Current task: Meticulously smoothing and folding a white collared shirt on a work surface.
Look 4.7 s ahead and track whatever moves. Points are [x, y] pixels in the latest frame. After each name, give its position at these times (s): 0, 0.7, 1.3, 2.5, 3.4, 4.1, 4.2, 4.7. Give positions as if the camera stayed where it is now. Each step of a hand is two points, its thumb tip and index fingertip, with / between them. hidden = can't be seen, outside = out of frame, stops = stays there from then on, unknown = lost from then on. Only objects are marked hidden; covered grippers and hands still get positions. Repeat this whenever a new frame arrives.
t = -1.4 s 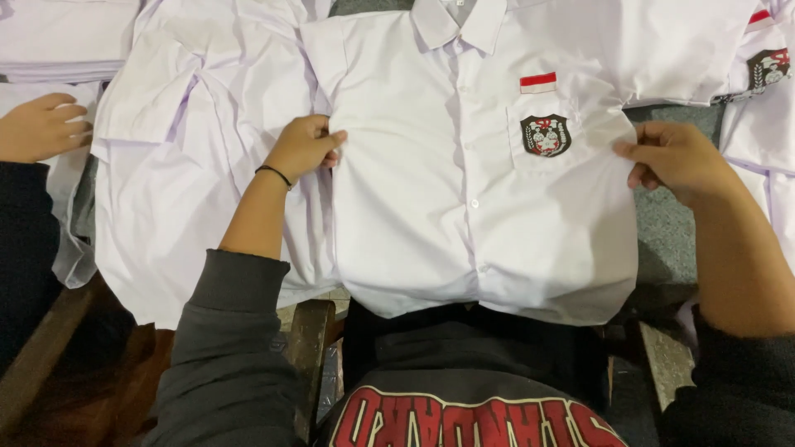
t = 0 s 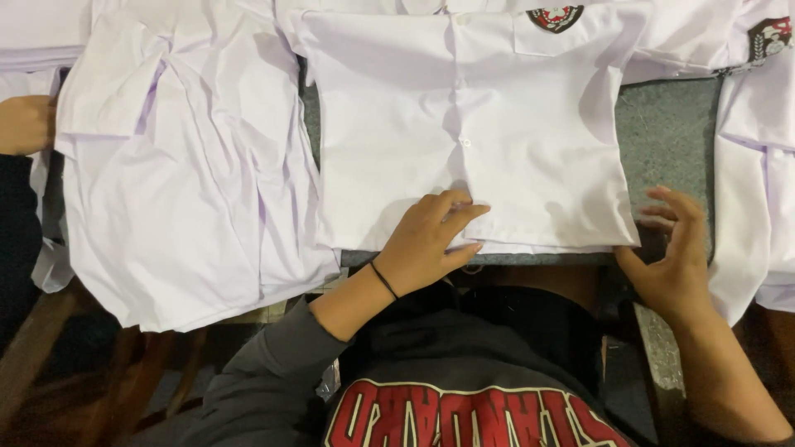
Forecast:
white collared shirt with pocket badge: [462, 89] [468, 101] [464, 100] [454, 106] [454, 116] [451, 113] [453, 111] [463, 109]
left hand: [477, 243]/[483, 207] [475, 251]/[485, 244] [454, 259]/[469, 234] [416, 255]/[419, 248] [461, 163]/[471, 131] [492, 199]/[503, 169] [519, 249]/[533, 209] [518, 260]/[555, 242]
right hand: [621, 239]/[656, 191] [644, 241]/[631, 230] [627, 253]/[620, 237] [468, 259]/[471, 259] [467, 266]/[472, 267] [606, 180]/[617, 162] [608, 185]/[624, 168] [622, 198]/[634, 211]

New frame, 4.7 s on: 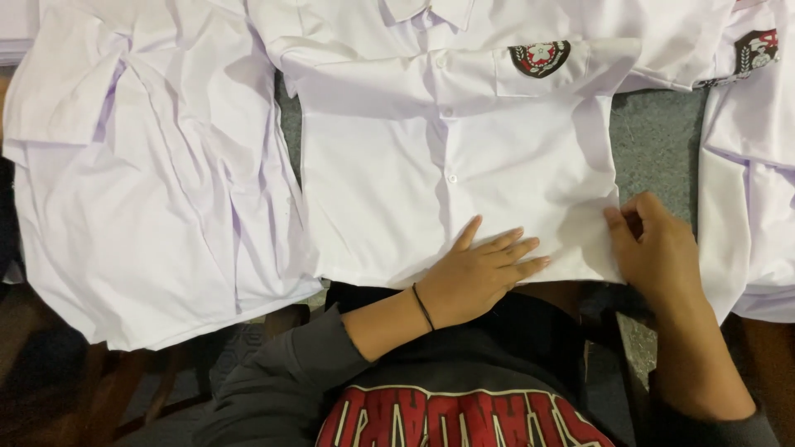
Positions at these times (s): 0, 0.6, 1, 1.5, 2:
white collared shirt with pocket badge: [451, 120] [454, 124] [458, 133] [458, 141] [463, 143]
left hand: [507, 277]/[544, 260] [521, 322]/[543, 314] [488, 260]/[509, 252] [540, 205]/[527, 153] [639, 380]/[676, 358]
right hand: [611, 214]/[623, 227] [508, 216]/[497, 170] [558, 281]/[524, 260] [592, 329]/[561, 314] [675, 239]/[632, 251]

